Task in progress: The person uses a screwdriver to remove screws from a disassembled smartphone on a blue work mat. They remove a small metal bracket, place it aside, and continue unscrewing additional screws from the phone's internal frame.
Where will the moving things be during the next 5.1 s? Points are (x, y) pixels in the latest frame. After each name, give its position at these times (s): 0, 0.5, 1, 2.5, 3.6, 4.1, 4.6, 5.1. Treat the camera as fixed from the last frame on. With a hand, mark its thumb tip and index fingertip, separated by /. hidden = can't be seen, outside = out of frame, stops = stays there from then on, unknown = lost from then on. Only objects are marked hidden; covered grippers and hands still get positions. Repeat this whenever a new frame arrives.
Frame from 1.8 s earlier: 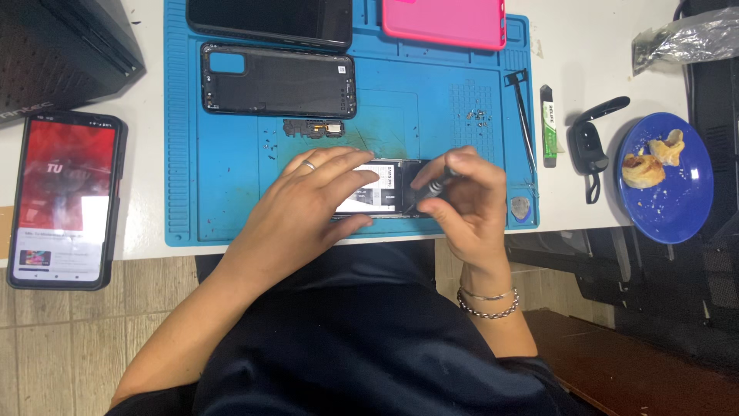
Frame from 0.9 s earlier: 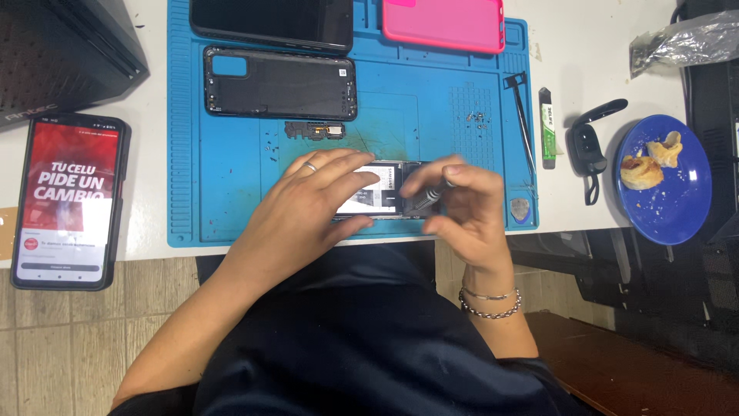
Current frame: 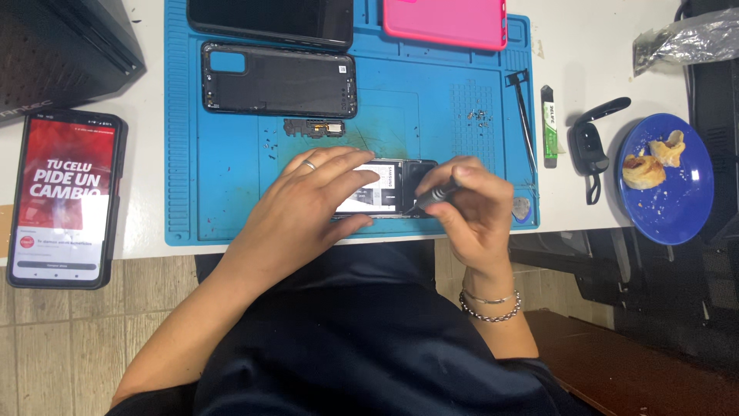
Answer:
black precision screwdriver: (438, 194) (435, 199) (435, 196) (437, 188) (437, 194) (439, 196) (434, 204) (429, 208)
right hand: (427, 205)/(459, 176) (446, 208)/(451, 188) (419, 211)/(455, 177) (431, 204)/(451, 163) (430, 206)/(455, 173) (421, 208)/(460, 183) (437, 211)/(452, 189) (431, 216)/(450, 197)

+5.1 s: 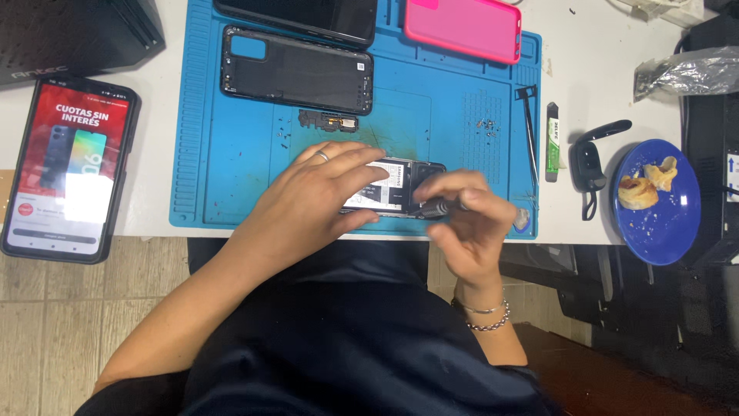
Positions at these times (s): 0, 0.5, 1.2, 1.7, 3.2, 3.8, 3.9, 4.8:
black precision screwdriver: (440, 207) (442, 202) (444, 199) (470, 205) (467, 220) (465, 218) (467, 221) (467, 228)
right hand: (440, 215)/(463, 197) (434, 209)/(472, 186) (431, 210)/(467, 182) (458, 213)/(510, 187) (467, 222)/(499, 215) (457, 224)/(506, 222) (464, 222)/(496, 225) (469, 229)/(498, 235)

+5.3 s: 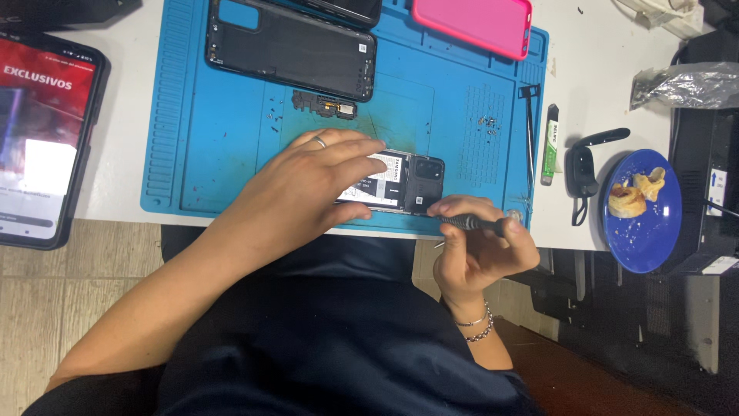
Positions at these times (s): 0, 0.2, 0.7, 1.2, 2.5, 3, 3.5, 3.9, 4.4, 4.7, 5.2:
black precision screwdriver: (468, 223) (468, 224) (466, 224) (470, 220) (478, 240) (434, 272) (421, 242) (417, 238) (497, 260) (507, 196) (496, 198)
left hand: (363, 218)/(379, 172) (364, 217)/(379, 172) (362, 218)/(379, 173) (364, 218)/(380, 172) (362, 217)/(378, 171) (405, 223)/(421, 202) (410, 218)/(420, 206) (402, 215)/(420, 205) (410, 218)/(420, 206) (405, 218)/(425, 206) (394, 218)/(421, 204)
right hand: (454, 219)/(502, 224) (459, 221)/(505, 226) (458, 219)/(501, 226) (454, 217)/(507, 219) (461, 235)/(524, 241) (425, 269)/(442, 281) (421, 269)/(422, 277) (399, 261)/(390, 261) (488, 285)/(485, 258) (482, 198)/(558, 182) (473, 203)/(536, 185)

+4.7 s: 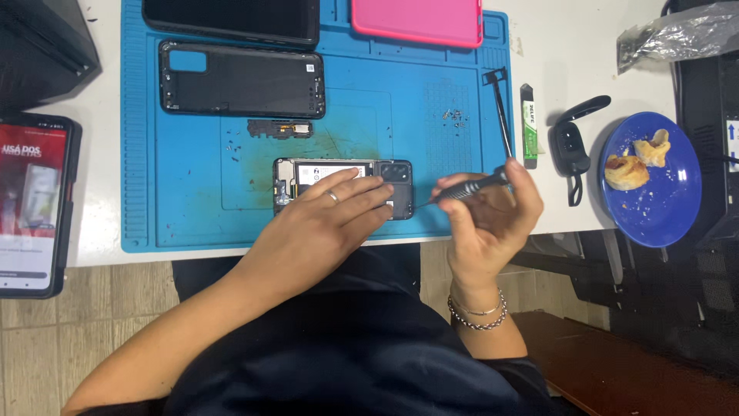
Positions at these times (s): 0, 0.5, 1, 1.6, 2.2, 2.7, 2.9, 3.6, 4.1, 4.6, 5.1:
black precision screwdriver: (466, 188) (452, 193) (452, 196) (443, 200) (442, 196) (438, 194) (441, 191) (440, 196) (444, 191) stops
left hand: (372, 225)/(391, 210) (364, 227)/(387, 208) (366, 229)/(389, 209) (363, 229)/(388, 208) (366, 230)/(388, 209) (360, 226)/(386, 206) (359, 228)/(388, 206) (361, 228)/(388, 206) (358, 228)/(388, 206) (362, 228)/(388, 208) (355, 226)/(384, 210)
right hand: (445, 195)/(513, 167) (434, 201)/(486, 174) (436, 206)/(487, 180) (436, 209)/(474, 190) (450, 213)/(474, 175) (432, 200)/(470, 170) (423, 221)/(471, 165) (446, 198)/(464, 172) (423, 208)/(479, 174) (446, 207)/(474, 174) (448, 197)/(479, 168)

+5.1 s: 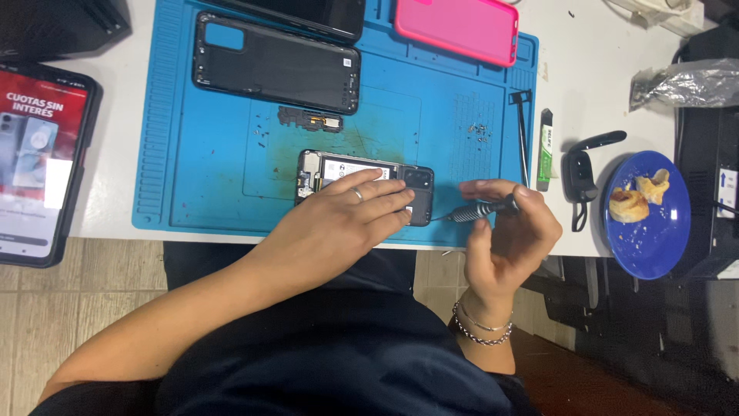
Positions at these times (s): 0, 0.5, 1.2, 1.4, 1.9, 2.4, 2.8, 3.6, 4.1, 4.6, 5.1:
black precision screwdriver: (477, 210) (479, 211) (478, 209) (478, 209) (481, 211) (500, 205) (484, 117) (478, 198) (465, 234) (466, 239) (453, 258)
left hand: (373, 228)/(404, 216) (377, 229)/(409, 212) (377, 230)/(408, 212) (377, 230)/(408, 212) (377, 231)/(410, 212) (376, 229)/(411, 212) (382, 229)/(409, 214) (394, 223)/(406, 206) (399, 223)/(401, 202) (399, 220)/(402, 198) (404, 228)/(403, 195)
right hand: (477, 212)/(515, 188) (474, 214)/(520, 185) (461, 228)/(517, 190) (481, 220)/(517, 190) (468, 216)/(519, 200) (485, 208)/(548, 202) (483, 115)/(535, 105) (470, 198)/(539, 175) (457, 237)/(511, 242) (457, 238)/(512, 249) (442, 259)/(499, 279)

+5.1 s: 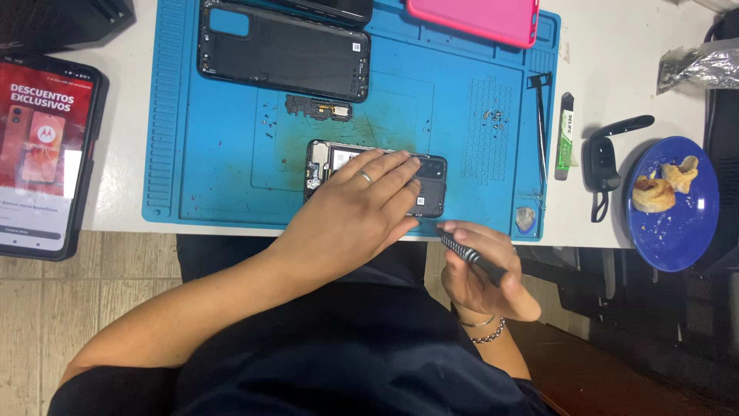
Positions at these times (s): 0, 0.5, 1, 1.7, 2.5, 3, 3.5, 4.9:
black precision screwdriver: (468, 254) (458, 263) (449, 270) (467, 257) (471, 240) (470, 231) (472, 224) (472, 224)
right hand: (457, 255)/(517, 278) (442, 258)/(491, 291) (437, 266)/(478, 301) (452, 259)/(503, 287) (468, 241)/(515, 263) (466, 234)/(515, 251) (467, 229)/(515, 233) (473, 226)/(516, 227)

